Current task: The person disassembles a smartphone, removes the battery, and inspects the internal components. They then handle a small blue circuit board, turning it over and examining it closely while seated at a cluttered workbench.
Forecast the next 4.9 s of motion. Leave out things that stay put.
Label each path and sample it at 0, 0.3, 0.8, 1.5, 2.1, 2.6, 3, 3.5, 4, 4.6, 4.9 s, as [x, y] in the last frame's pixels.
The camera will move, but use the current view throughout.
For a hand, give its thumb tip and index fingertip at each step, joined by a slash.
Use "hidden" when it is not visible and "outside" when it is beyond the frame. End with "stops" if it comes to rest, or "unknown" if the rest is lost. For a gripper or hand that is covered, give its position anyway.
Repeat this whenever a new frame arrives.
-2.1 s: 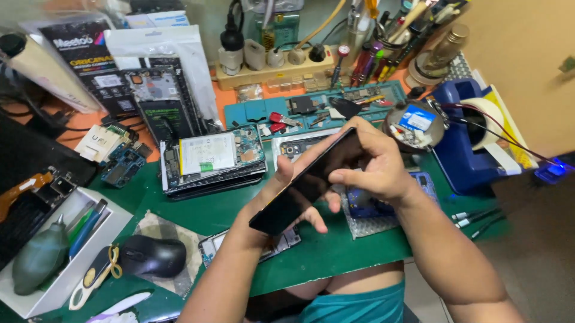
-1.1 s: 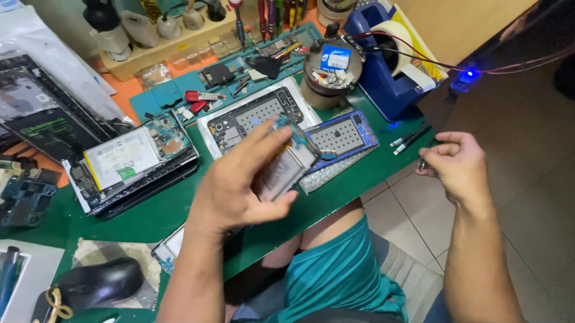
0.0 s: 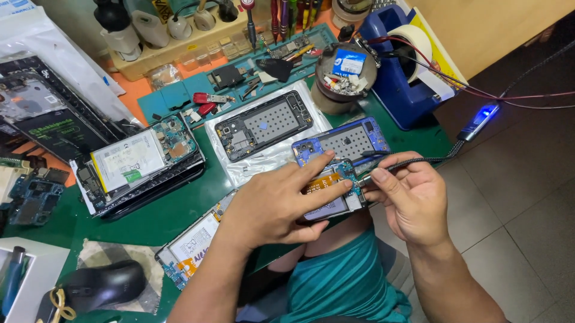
black smartphone with open back: [314, 195] [311, 194] [311, 194] [314, 219] [324, 224] [296, 198] [318, 224] [322, 227] [316, 226] [301, 212] [297, 219]
black braided multi-head charging cable: [431, 160] [431, 159] [429, 163] [428, 186] [442, 183] [413, 156] [418, 190] [419, 189] [415, 189] [423, 200] [419, 214]
left hand: [325, 222]/[348, 188] [324, 222]/[347, 187] [320, 220]/[342, 185] [318, 255]/[326, 150] [260, 259]/[288, 242] [260, 224]/[232, 197] [286, 256]/[263, 239] [290, 266]/[287, 262] [289, 268]/[283, 256] [269, 239]/[263, 232] [269, 251]/[262, 248]
right hand: [378, 171]/[383, 165] [378, 170]/[382, 164] [365, 174]/[371, 171] [346, 214]/[340, 200] [359, 207]/[353, 192] [344, 175]/[337, 166] [351, 209]/[350, 184] [360, 211]/[353, 183] [349, 213]/[345, 183] [328, 198]/[340, 190] [326, 199]/[336, 188]

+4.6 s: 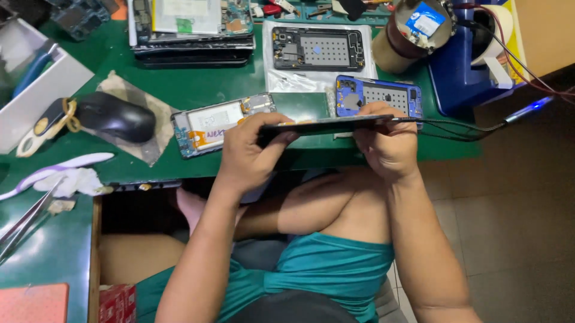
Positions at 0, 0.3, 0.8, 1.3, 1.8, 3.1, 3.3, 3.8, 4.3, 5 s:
black smartphone with open back: [327, 127] [322, 128] [328, 148] [322, 146] [329, 150] [347, 157] [348, 159] [347, 157] [333, 130] [334, 128]
black braided multi-head charging cable: [461, 130] [452, 133] [462, 143] [463, 140] [469, 139] [471, 141] [468, 143] [469, 141] [461, 131] [462, 130]
left hand: [291, 133]/[289, 122] [291, 136]/[287, 127] [296, 167]/[292, 155] [297, 154]/[289, 143] [303, 161]/[294, 151] [309, 159]/[305, 144] [310, 161]/[308, 145] [308, 162]/[311, 150] [306, 136]/[301, 130] [306, 132]/[299, 126]
right hand: [353, 131]/[368, 126] [351, 131]/[366, 123] [365, 150]/[374, 119] [370, 158]/[364, 141] [385, 152]/[374, 149] [408, 150]/[390, 148] [403, 154]/[392, 149] [405, 152]/[389, 148] [365, 134]/[372, 132] [363, 137]/[370, 126]

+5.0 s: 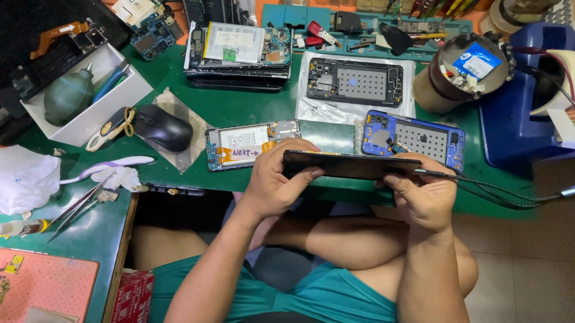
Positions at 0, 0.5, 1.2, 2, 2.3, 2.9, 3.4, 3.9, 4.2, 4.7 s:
black braided multi-head charging cable: [499, 191] [498, 191] [498, 191] [499, 179] stops
left hand: [321, 167]/[315, 160] [321, 167]/[314, 160] [319, 168]/[314, 159] [320, 167]/[312, 135] stops
right hand: [384, 178]/[394, 169] [387, 180]/[395, 169] [388, 179]/[394, 167] [392, 166]/[397, 160] stops

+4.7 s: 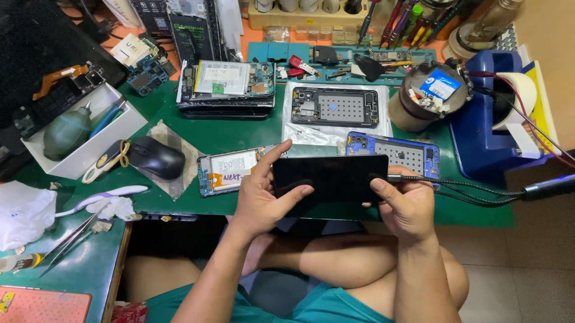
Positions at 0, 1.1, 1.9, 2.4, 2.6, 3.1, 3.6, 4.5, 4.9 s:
left hand: [304, 192]/[293, 157] [305, 191]/[292, 153] [304, 191]/[290, 151] [304, 191]/[290, 150] [305, 191]/[290, 150] [305, 191]/[290, 149] [305, 190]/[289, 147] [305, 187]/[288, 142] [304, 188]/[287, 142]

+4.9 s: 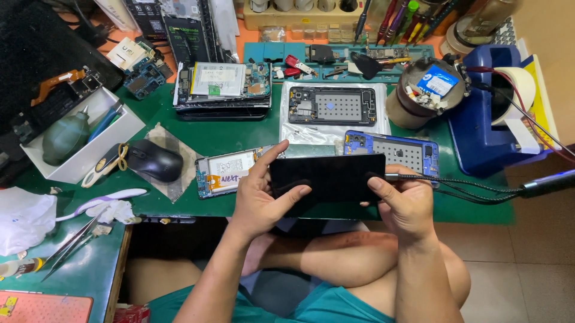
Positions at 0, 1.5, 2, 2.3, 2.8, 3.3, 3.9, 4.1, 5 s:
black smartphone with open back: [327, 179] [329, 180] [329, 180] [329, 180] [330, 182] [332, 201] [333, 202] [331, 196] [327, 182]
black braided multi-head charging cable: [465, 188] [468, 190] [468, 190] [469, 190] [471, 195] [471, 207] [471, 206] [472, 201] [467, 191]
right hand: [371, 182]/[374, 178] [373, 181]/[374, 178] [373, 181]/[374, 177] [372, 182]/[374, 179] [372, 188]/[377, 181] [379, 216]/[380, 193] [379, 215]/[378, 193] [374, 203]/[376, 189] [374, 183]/[375, 179]

